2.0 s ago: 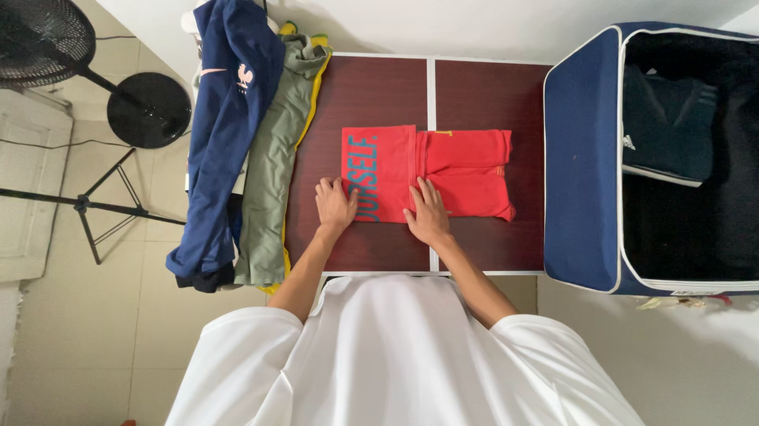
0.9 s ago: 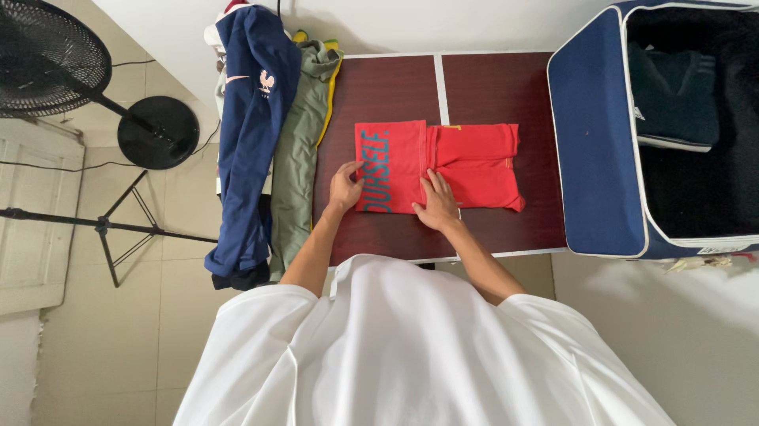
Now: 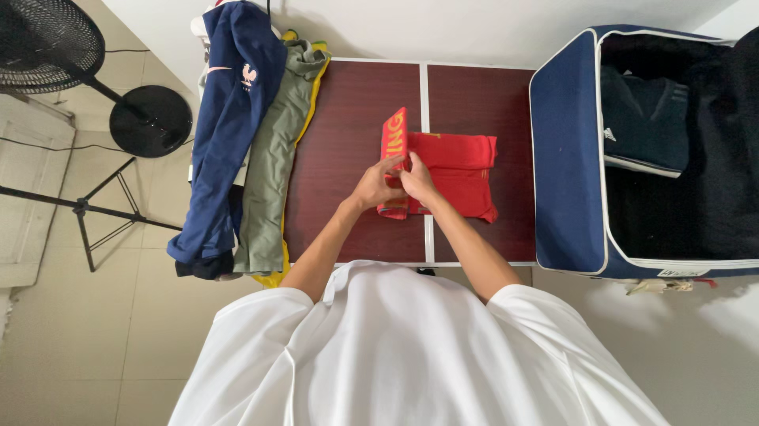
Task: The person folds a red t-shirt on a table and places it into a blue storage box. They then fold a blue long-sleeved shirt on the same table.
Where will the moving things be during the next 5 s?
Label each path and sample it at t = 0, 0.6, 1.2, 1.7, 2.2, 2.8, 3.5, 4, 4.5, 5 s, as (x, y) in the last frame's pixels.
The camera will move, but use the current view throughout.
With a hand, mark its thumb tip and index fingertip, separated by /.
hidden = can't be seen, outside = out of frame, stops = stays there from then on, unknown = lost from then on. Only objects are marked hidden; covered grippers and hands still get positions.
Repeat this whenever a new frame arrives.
red printed t-shirt: (434, 173) (450, 164) (464, 170) (468, 171) (471, 175) (439, 161) (437, 160) (439, 160) (439, 157) (433, 156)
left hand: (406, 193)/(403, 154) (419, 215)/(400, 181) (439, 217)/(446, 191) (437, 217)/(437, 204) (439, 218)/(439, 207) (408, 202)/(409, 194) (411, 198)/(414, 191) (412, 210)/(415, 198) (397, 184)/(401, 173) (396, 150)/(409, 136)
right hand: (400, 168)/(401, 152) (453, 165)/(452, 138) (496, 178)/(502, 150) (473, 212)/(481, 187) (472, 215)/(482, 189) (448, 200)/(457, 174) (470, 188)/(467, 180) (468, 193)/(469, 189) (455, 185)/(460, 180) (426, 192)/(428, 188)

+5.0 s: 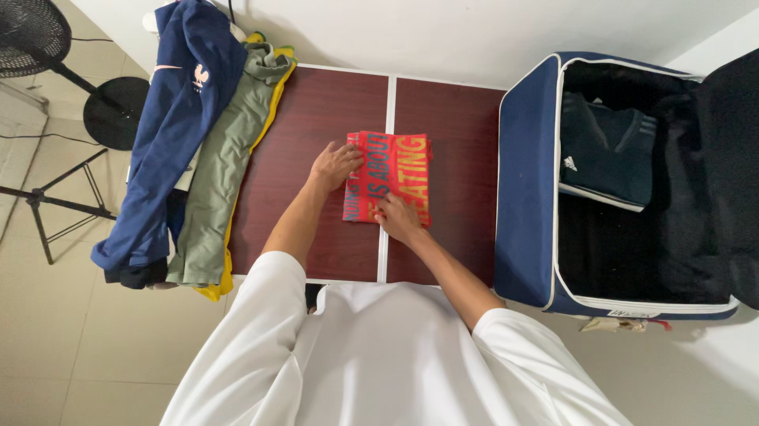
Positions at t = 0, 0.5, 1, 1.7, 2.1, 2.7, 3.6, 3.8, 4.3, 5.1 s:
left hand: (351, 169)/(364, 155) (354, 174)/(356, 164) (358, 221)/(359, 210) (357, 213)/(343, 203) (354, 205)/(352, 204) (352, 206)/(345, 205) (362, 153)/(355, 152) (358, 153)/(354, 150) (354, 151)/(349, 135) (350, 146)/(343, 142)
right hand: (377, 215)/(380, 211) (384, 218)/(385, 215) (414, 210)/(417, 204) (431, 209)/(440, 203) (432, 209)/(430, 208) (433, 214)/(443, 206) (428, 156)/(429, 155) (432, 153)/(433, 149) (434, 151)/(434, 136) (435, 152)/(436, 144)

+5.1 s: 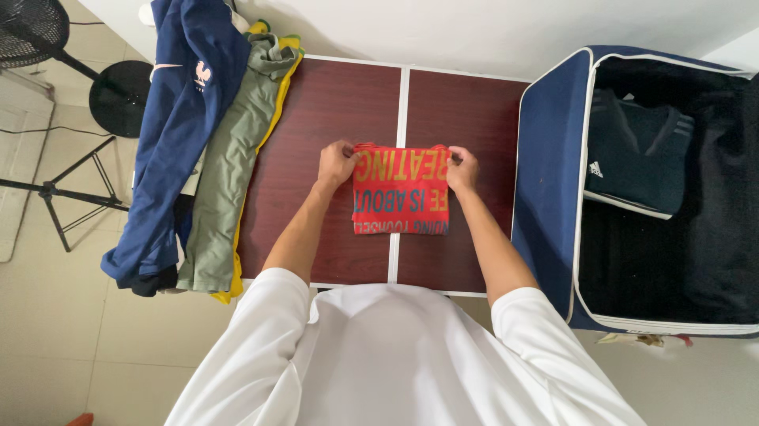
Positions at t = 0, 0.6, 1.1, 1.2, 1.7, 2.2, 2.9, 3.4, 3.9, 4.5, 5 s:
left hand: (359, 153)/(352, 148) (384, 182)/(379, 156) (394, 211)/(385, 179) (395, 212)/(383, 180) (386, 218)/(369, 186) (384, 232)/(373, 201) (405, 233)/(388, 204) (446, 230)/(464, 206) (459, 208)/(454, 194) (444, 202)/(446, 193) (439, 198)/(440, 181)
right hand: (449, 157)/(450, 148) (414, 178)/(423, 155) (407, 207)/(420, 178) (416, 210)/(432, 181) (432, 214)/(448, 187) (409, 236)/(413, 206) (445, 233)/(459, 213) (445, 232)/(459, 215) (442, 231)/(444, 216) (433, 230)/(436, 212) (432, 236)/(434, 222)

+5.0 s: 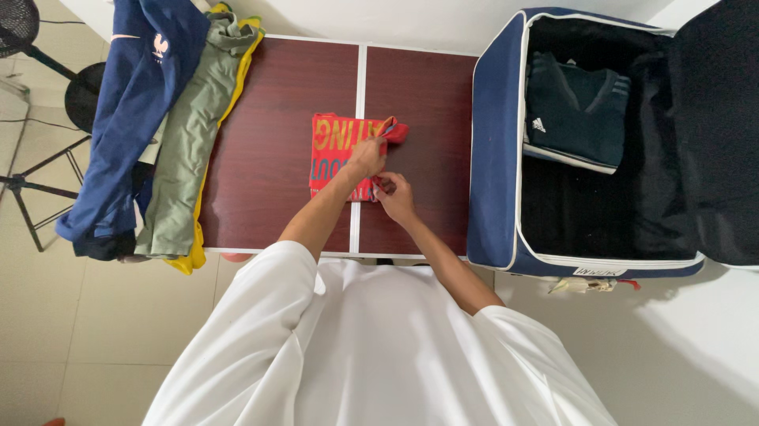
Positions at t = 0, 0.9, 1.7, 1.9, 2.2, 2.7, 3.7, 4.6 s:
red printed t-shirt: (352, 157) (352, 157) (377, 146) (370, 154) (363, 171) (361, 168) (357, 165) (352, 163)
left hand: (384, 156)/(384, 140) (357, 153)/(360, 124) (360, 144)/(359, 106) (335, 153)/(336, 118) (318, 173)/(321, 144) (320, 145)/(310, 141) (308, 121)/(309, 118) (348, 191)/(342, 162)
right hand: (376, 190)/(378, 176) (387, 171)/(376, 169) (402, 150)/(379, 145) (402, 156)/(391, 149) (395, 164)/(398, 150) (399, 151)/(410, 135) (399, 124)/(404, 121) (346, 205)/(345, 174)

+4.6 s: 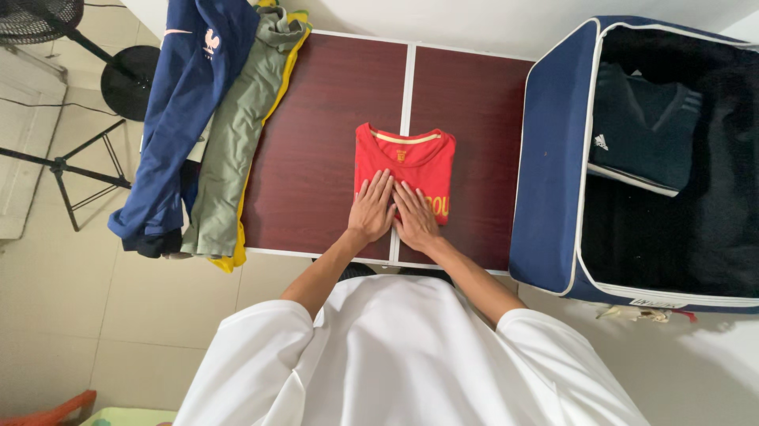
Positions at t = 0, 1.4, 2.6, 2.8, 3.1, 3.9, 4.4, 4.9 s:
red printed t-shirt: (403, 175) (403, 175) (403, 175) (403, 175) (403, 175) (403, 184) (403, 188) (408, 191)
left hand: (395, 205)/(391, 176) (396, 208)/(381, 178) (378, 163)/(362, 131) (373, 165)/(355, 134) (363, 190)/(350, 167) (364, 186)/(345, 172) (368, 194)/(363, 178) (366, 192)/(370, 166)
right hand: (391, 219)/(394, 189) (440, 166)/(446, 144) (410, 210)/(418, 184) (410, 209)/(418, 184) (432, 201)/(437, 184) (434, 186)/(443, 183) (435, 196)/(447, 183) (440, 204)/(444, 176)

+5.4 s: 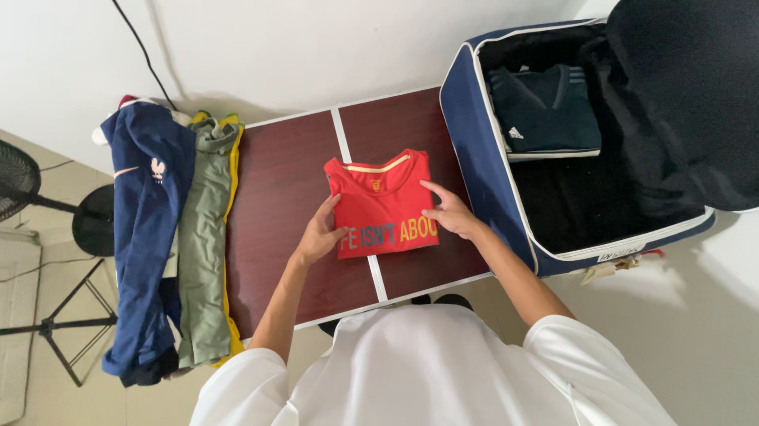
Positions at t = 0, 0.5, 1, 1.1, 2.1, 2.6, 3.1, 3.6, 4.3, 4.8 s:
red printed t-shirt: (382, 207) (392, 192) (435, 178) (460, 173) (583, 139) (567, 105) (552, 105) (549, 110) (555, 104) (555, 104)
left hand: (345, 228)/(339, 194) (348, 215)/(344, 175) (379, 201)/(380, 156) (401, 195)/(403, 149) (523, 163)/(534, 120) (520, 128)/(521, 88) (518, 129)/(511, 89) (522, 135)/(507, 107) (449, 186)/(443, 169) (307, 242)/(300, 235)
right hand: (423, 214)/(420, 182) (440, 205)/(438, 167) (485, 197)/(488, 157) (509, 194)/(515, 154) (621, 156)/(628, 121) (612, 111)/(611, 82) (593, 109)/(590, 84) (579, 126)/(595, 102) (519, 166)/(521, 154) (381, 203)/(377, 192)

